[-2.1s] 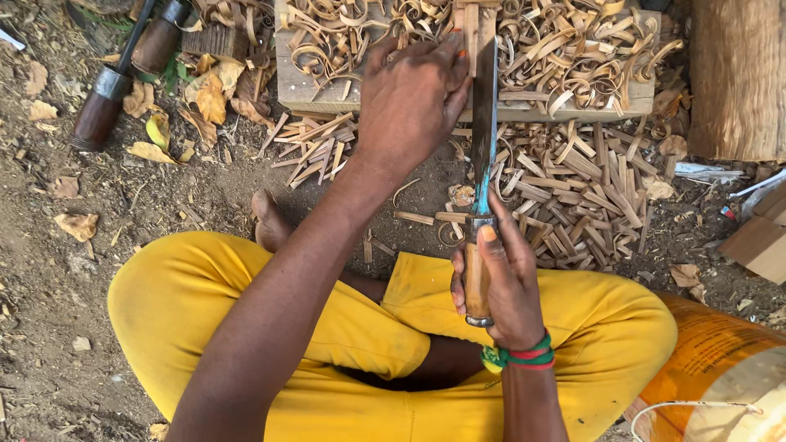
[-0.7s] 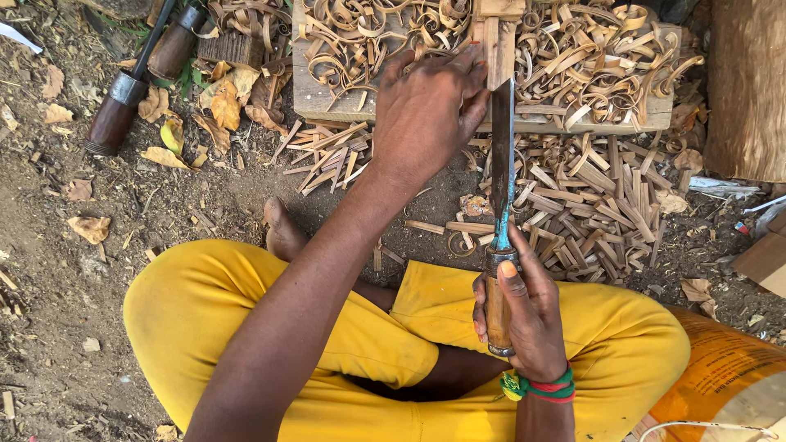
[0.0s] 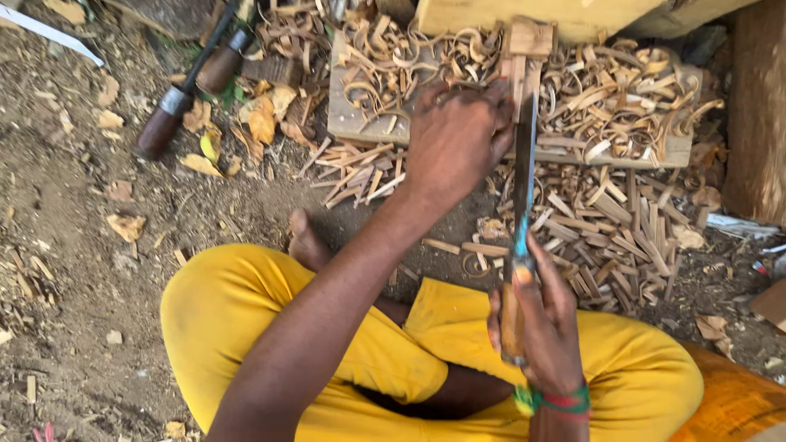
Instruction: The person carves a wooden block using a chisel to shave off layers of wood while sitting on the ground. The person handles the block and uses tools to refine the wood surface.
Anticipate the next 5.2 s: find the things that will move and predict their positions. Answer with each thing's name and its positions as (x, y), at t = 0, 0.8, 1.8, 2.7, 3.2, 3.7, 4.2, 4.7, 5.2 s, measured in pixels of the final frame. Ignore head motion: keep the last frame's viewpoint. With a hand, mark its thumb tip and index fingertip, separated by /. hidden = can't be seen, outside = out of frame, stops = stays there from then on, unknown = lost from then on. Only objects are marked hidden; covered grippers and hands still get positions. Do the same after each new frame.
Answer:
wide chisel with blue neck and wooden handle: (522, 231) (523, 229) (533, 215) (529, 187) (539, 258) (539, 254) (526, 240) (519, 239) (512, 236)
left hand: (503, 129)/(504, 114) (504, 134)/(501, 84) (501, 129)/(503, 99) (506, 126)/(506, 86) (511, 130)/(531, 96) (483, 120)/(524, 98) (472, 131)/(514, 100) (496, 138)/(516, 102) (478, 124)/(520, 94)
right hand: (518, 276)/(524, 234) (524, 263)/(526, 225) (533, 250)/(537, 211) (533, 223)/(534, 186) (537, 297)/(542, 257) (536, 296)/(540, 255) (502, 298)/(535, 264) (498, 302)/(525, 268) (497, 298)/(518, 268)

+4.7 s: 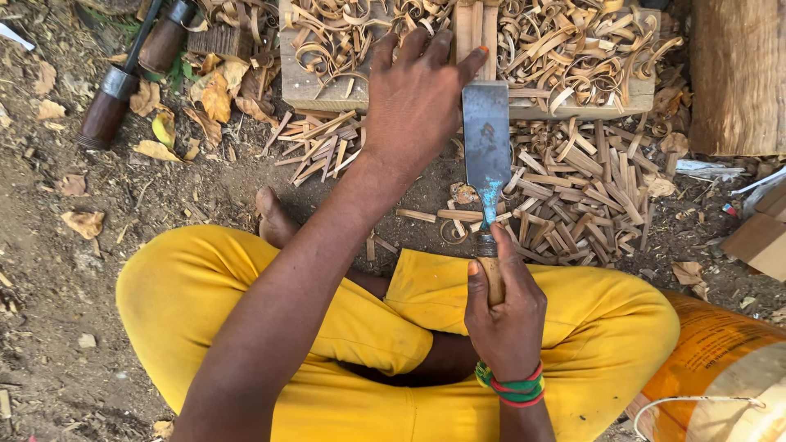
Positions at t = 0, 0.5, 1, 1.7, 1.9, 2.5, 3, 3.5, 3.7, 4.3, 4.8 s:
wide chisel with blue neck and wooden handle: (489, 196) (482, 195) (484, 196) (477, 184) (477, 176) (469, 151) (471, 115) (555, 172) (526, 195) (493, 161) (488, 114)
left hand: (460, 98)/(477, 57) (440, 84)/(479, 48) (442, 82)/(479, 49) (487, 179)/(485, 146) (483, 174)/(487, 137) (479, 115)/(478, 105) (477, 94)/(479, 78) (394, 51)/(431, 15) (433, 65)/(469, 30) (469, 105)/(488, 84) (469, 108)/(484, 74)
right hand: (473, 262)/(497, 225) (472, 258)/(491, 226) (474, 258)/(492, 228) (470, 263)/(489, 219) (459, 253)/(482, 209) (455, 217)/(472, 169) (452, 180)/(468, 133) (507, 234)/(544, 191) (500, 258)/(531, 215) (476, 227)/(495, 185) (462, 187)/(483, 139)

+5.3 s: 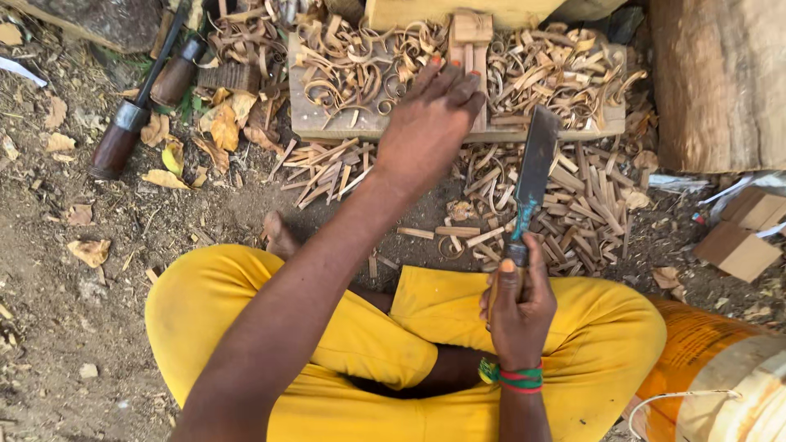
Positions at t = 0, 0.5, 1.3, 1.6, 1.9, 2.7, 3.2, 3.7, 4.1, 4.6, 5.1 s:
wide chisel with blue neck and wooden handle: (526, 215) (487, 209) (487, 207) (485, 208) (485, 208) (486, 207) (487, 207) (487, 207) (489, 209) (490, 210) (471, 213)
left hand: (439, 122)/(474, 96) (429, 112)/(456, 97) (451, 116)/(458, 99) (454, 115)/(471, 89) (444, 116)/(463, 92) (453, 115)/(453, 97) (431, 108)/(466, 78) (442, 115)/(458, 92) (454, 115)/(456, 97) (448, 111)/(458, 97) (428, 103)/(460, 99)
right hand: (506, 259)/(522, 230) (475, 265)/(491, 234) (470, 263)/(492, 229) (468, 264)/(488, 232) (469, 265)/(488, 233) (469, 264)/(489, 232) (469, 266)/(491, 233) (470, 264)/(492, 233) (472, 267)/(493, 235) (472, 268)/(495, 237) (463, 273)/(480, 241)

